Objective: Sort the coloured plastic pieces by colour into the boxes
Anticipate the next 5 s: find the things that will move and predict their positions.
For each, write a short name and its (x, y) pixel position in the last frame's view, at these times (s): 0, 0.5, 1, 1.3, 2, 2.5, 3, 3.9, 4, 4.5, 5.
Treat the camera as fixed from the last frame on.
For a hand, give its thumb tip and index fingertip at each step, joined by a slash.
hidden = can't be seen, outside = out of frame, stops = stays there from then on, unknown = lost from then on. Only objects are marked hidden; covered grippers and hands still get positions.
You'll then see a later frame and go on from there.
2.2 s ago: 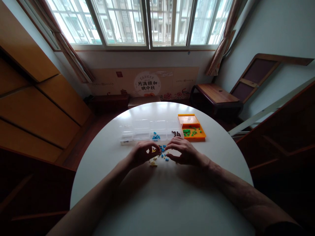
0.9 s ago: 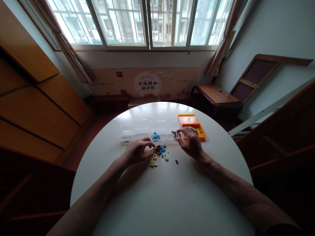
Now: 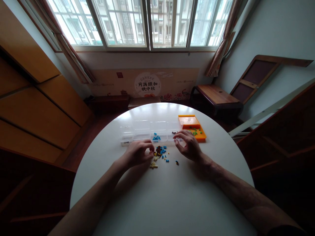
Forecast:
small brown plastic piece: hidden (156, 147) (165, 151) (175, 136) hidden hidden hidden hidden hidden hidden hidden
small blue plastic piece: hidden hidden hidden hidden (164, 150) (164, 149) (160, 143) hidden hidden hidden hidden
left hand: (151, 153)/(153, 154) (154, 149)/(155, 149) (163, 153)/(163, 153) (161, 151)/(160, 151) (161, 151)/(161, 151) (164, 151)/(162, 149) (159, 144)/(158, 145) (157, 144)/(159, 144) (158, 145)/(160, 145) (159, 147)/(160, 148) (159, 149)/(161, 149)
right hand: (176, 140)/(174, 140) (172, 146)/(170, 145) (167, 153)/(166, 153) (177, 137)/(176, 137) (167, 150)/(165, 149) (167, 149)/(167, 150) (168, 148)/(168, 148) (166, 154)/(164, 153) (166, 155)/(163, 153) (165, 157)/(162, 155) (166, 151)/(166, 151)

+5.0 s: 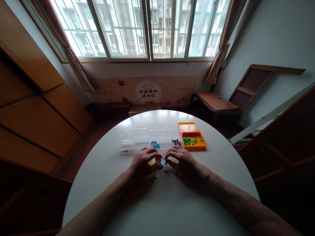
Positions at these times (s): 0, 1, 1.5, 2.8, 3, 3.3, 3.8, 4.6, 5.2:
small blue plastic piece: (164, 158) (164, 159) (157, 150) hidden hidden hidden hidden hidden hidden
left hand: (160, 159)/(161, 160) (162, 160)/(162, 160) (156, 150)/(156, 152) (161, 156)/(160, 157) (155, 147)/(154, 147) (161, 156)/(160, 153) (165, 159)/(165, 159) (154, 148)/(154, 147) (164, 160)/(163, 158)

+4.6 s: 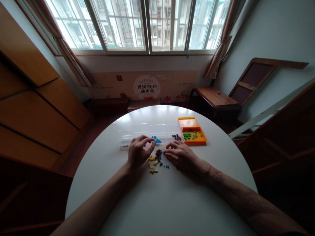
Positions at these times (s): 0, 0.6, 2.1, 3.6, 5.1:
left hand: (154, 143)/(154, 142) (164, 154)/(163, 152) (155, 151)/(158, 148) (173, 155)/(171, 156) (156, 151)/(156, 152)
right hand: (167, 155)/(163, 154) (167, 152)/(166, 152) (179, 163)/(179, 166) (173, 155)/(172, 154) (163, 152)/(164, 152)

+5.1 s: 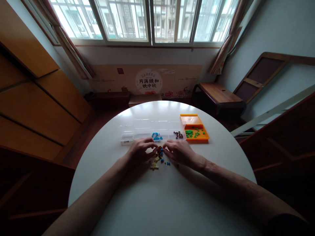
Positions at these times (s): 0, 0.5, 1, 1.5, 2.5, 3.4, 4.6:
right hand: (164, 149)/(165, 149) (163, 151)/(165, 150) (165, 150)/(166, 150) (164, 152)/(166, 152) (176, 147)/(176, 148) (176, 151)/(176, 153) (168, 155)/(168, 154)

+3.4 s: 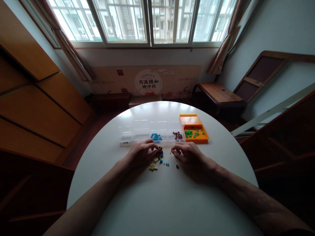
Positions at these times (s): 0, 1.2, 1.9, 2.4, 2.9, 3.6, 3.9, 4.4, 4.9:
small blue plastic piece: hidden hidden (166, 152) (154, 139) hidden hidden hidden hidden hidden
left hand: (158, 151)/(157, 150) (156, 144)/(157, 144) (164, 153)/(164, 153) (154, 139)/(153, 139) (154, 141)/(153, 143) (158, 148)/(158, 150) (165, 158)/(165, 155) (161, 151)/(161, 151) (152, 138)/(152, 139)
right hand: (174, 152)/(174, 154) (167, 156)/(167, 155) (168, 153)/(168, 151) (166, 160)/(160, 160) (167, 156)/(165, 158) (167, 156)/(166, 157) (167, 154)/(167, 154) (167, 156)/(169, 154) (168, 168)/(167, 164)

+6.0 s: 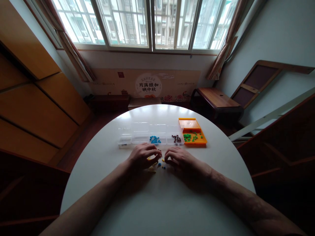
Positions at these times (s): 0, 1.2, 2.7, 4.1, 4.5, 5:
round blue plastic piece: (159, 165) (159, 165) (159, 165) (165, 158) (156, 143) hidden
left hand: (160, 156)/(160, 157) (162, 157)/(162, 157) (158, 146)/(156, 147) (164, 159)/(163, 158) (156, 144)/(155, 143) (156, 143)/(155, 139)

